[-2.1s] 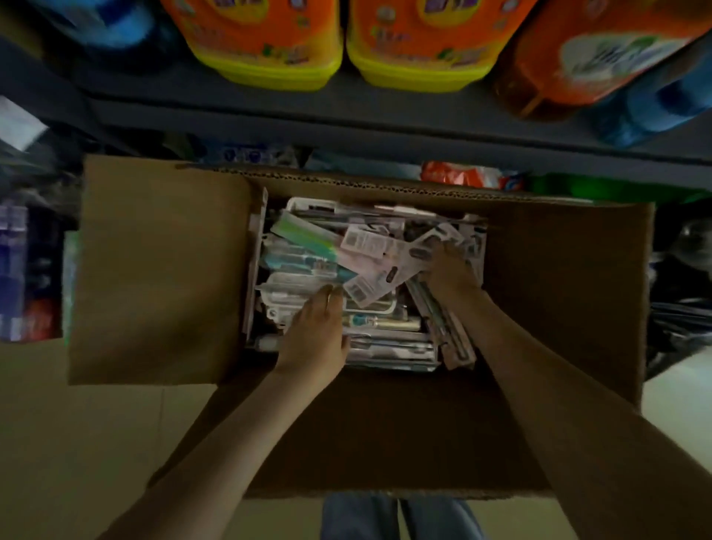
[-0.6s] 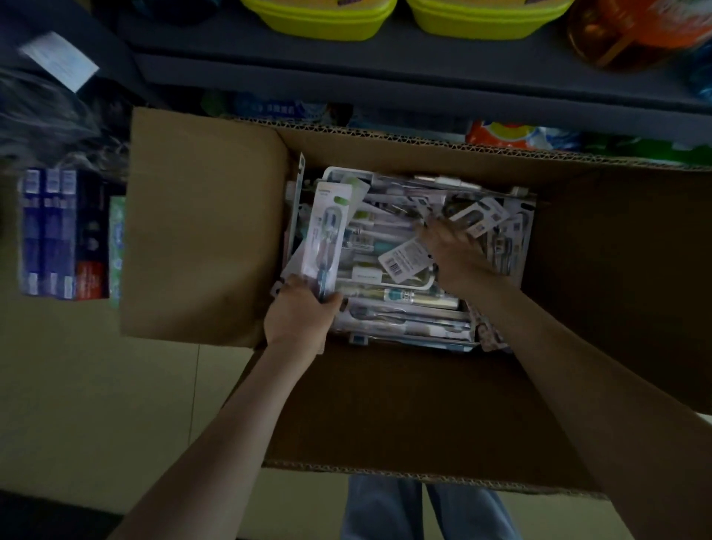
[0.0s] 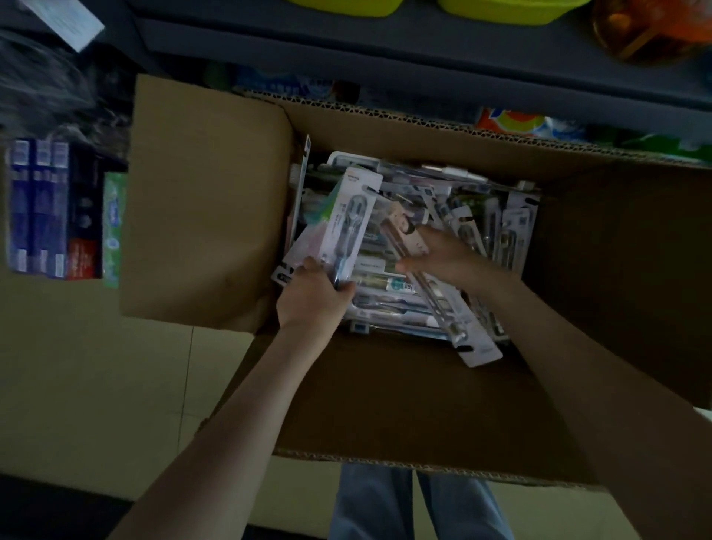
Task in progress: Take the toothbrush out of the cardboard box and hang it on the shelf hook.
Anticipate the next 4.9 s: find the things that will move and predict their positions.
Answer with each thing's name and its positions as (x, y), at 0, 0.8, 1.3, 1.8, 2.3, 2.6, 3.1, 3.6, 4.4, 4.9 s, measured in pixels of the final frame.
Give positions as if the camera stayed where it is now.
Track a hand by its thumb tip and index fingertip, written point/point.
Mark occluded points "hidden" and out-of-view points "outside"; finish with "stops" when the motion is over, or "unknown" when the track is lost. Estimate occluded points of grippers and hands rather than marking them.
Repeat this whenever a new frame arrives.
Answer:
blue toothbrush in white pack: (347, 232) (351, 230) (369, 243) (388, 238) hidden hidden hidden hidden hidden hidden
gray toothbrush in white pack: (428, 284) (406, 299) (428, 289) (455, 257) hidden hidden hidden hidden hidden hidden
left hand: (352, 277)/(317, 270) (354, 283)/(315, 269) (370, 287)/(333, 274) (394, 296)/(350, 281) unknown
right hand: (391, 263)/(396, 232) (451, 295)/(401, 263) (411, 277)/(425, 238) (438, 293)/(480, 234) unknown

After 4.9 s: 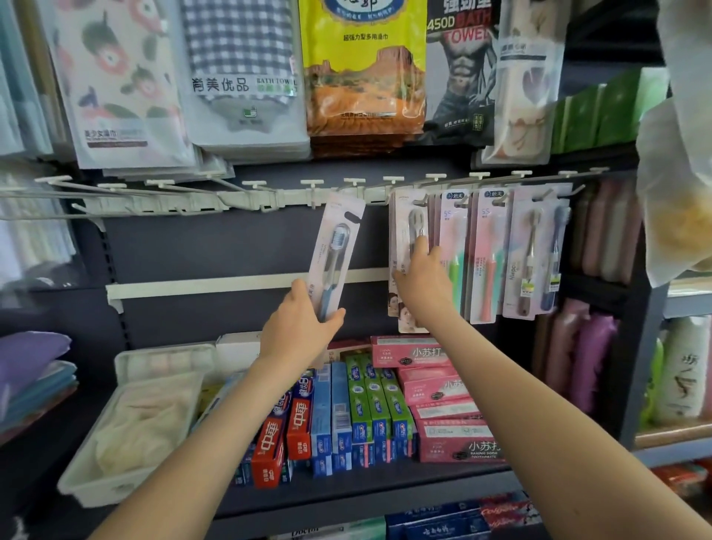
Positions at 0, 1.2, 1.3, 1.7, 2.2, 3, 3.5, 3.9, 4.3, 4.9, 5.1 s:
blue toothbrush in white pack: (332, 265) (423, 267) (426, 261) (419, 258) (425, 257) (412, 251) stops
gray toothbrush in white pack: (413, 256) (400, 268) (400, 268) (400, 268) (400, 268) hidden hidden hidden hidden hidden hidden
left hand: (341, 303)/(308, 296) (384, 288)/(368, 234) (374, 275)/(369, 217) (367, 253)/(366, 195) (361, 255)/(359, 196) (349, 485)/(343, 438) outside outside outside outside outside
right hand: (404, 272)/(420, 242) (405, 258)/(426, 228) (411, 247)/(432, 223) (400, 248)/(423, 230) (409, 240)/(430, 233) (379, 412)/(390, 368) outside outside outside outside outside

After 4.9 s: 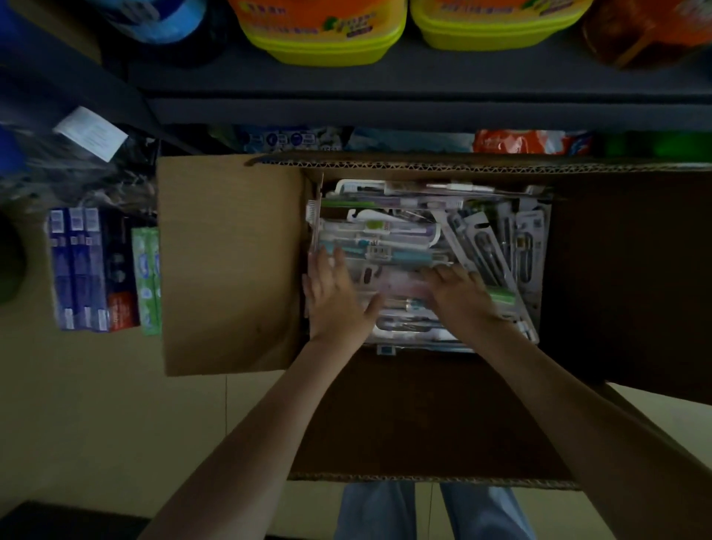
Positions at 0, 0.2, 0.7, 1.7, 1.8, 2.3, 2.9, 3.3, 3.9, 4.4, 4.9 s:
green toothbrush in pink pack: (428, 286) (427, 279) (419, 285) (664, 361) hidden hidden hidden hidden hidden hidden hidden
pink toothbrush in pink pack: hidden hidden (336, 245) (408, 302) hidden hidden hidden hidden hidden hidden hidden
left hand: (384, 286)/(333, 241) (365, 292)/(317, 255) (355, 290)/(345, 257) (481, 441)/(387, 335) unknown
right hand: (425, 296)/(420, 260) (415, 296)/(430, 259) (417, 295)/(435, 268) (583, 367)/(655, 290) unknown

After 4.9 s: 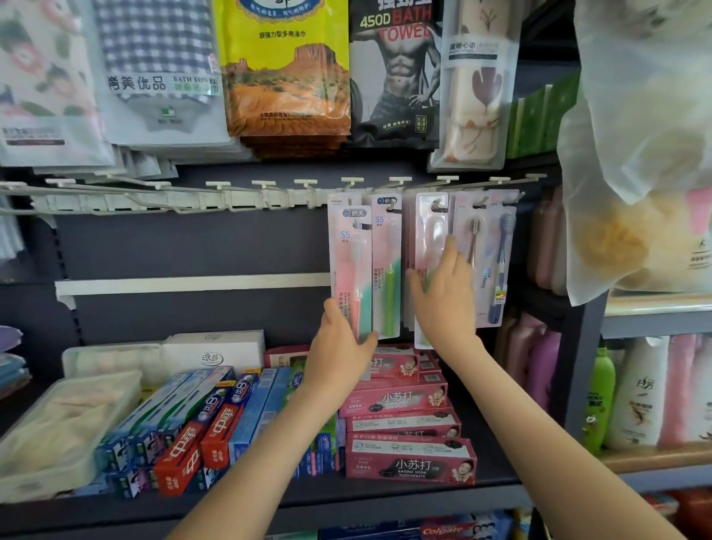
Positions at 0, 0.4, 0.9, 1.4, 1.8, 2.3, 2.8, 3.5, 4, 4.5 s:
pink toothbrush in pink pack: (354, 276) (381, 259) (395, 265) (385, 268) stops
left hand: (373, 327)/(345, 304) (378, 316)/(352, 271) (364, 304)/(331, 250) (359, 305)/(337, 251) (352, 312)/(336, 259) (305, 506)/(286, 450) outside outside outside outside
right hand: (412, 268)/(450, 234) (358, 271)/(406, 232) (384, 261)/(408, 213) (374, 259)/(407, 222) (376, 278)/(414, 241) (312, 501)/(327, 449) outside outside outside outside

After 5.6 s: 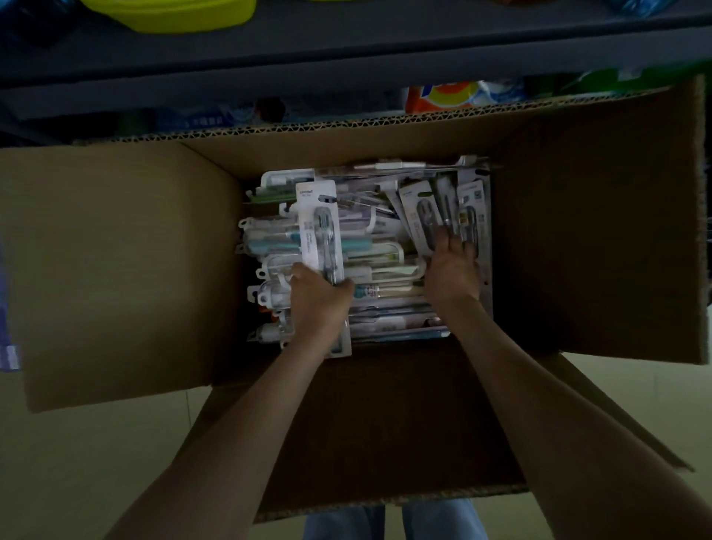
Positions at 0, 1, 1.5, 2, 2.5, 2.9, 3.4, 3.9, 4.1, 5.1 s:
dark toothbrush in white pack: (428, 228) (547, 150) hidden hidden hidden hidden hidden hidden hidden hidden
left hand: (347, 279)/(316, 265) (427, 359)/(310, 295) unknown
right hand: (426, 261)/(445, 224) (609, 366)/outside unknown

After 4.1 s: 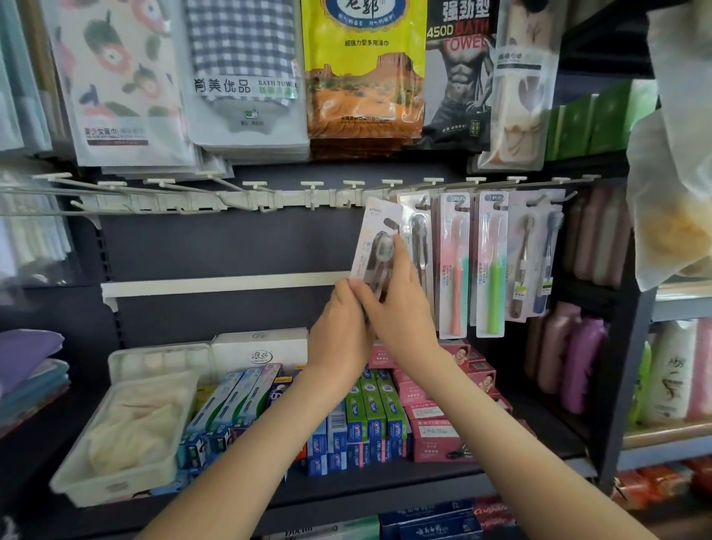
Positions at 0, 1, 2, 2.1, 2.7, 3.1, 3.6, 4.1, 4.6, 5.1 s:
gray-green toothbrush in white pack: (375, 267) (426, 252) (420, 294) (420, 294) hidden hidden hidden hidden hidden hidden
left hand: (370, 301)/(357, 295) (357, 268)/(342, 214) (380, 492)/(366, 438) outside/(378, 516) outside outside outside outside outside outside
right hand: (354, 275)/(395, 227) (416, 247)/(438, 203) (398, 448)/(406, 425) (408, 523)/(415, 496) outside outside outside outside outside outside

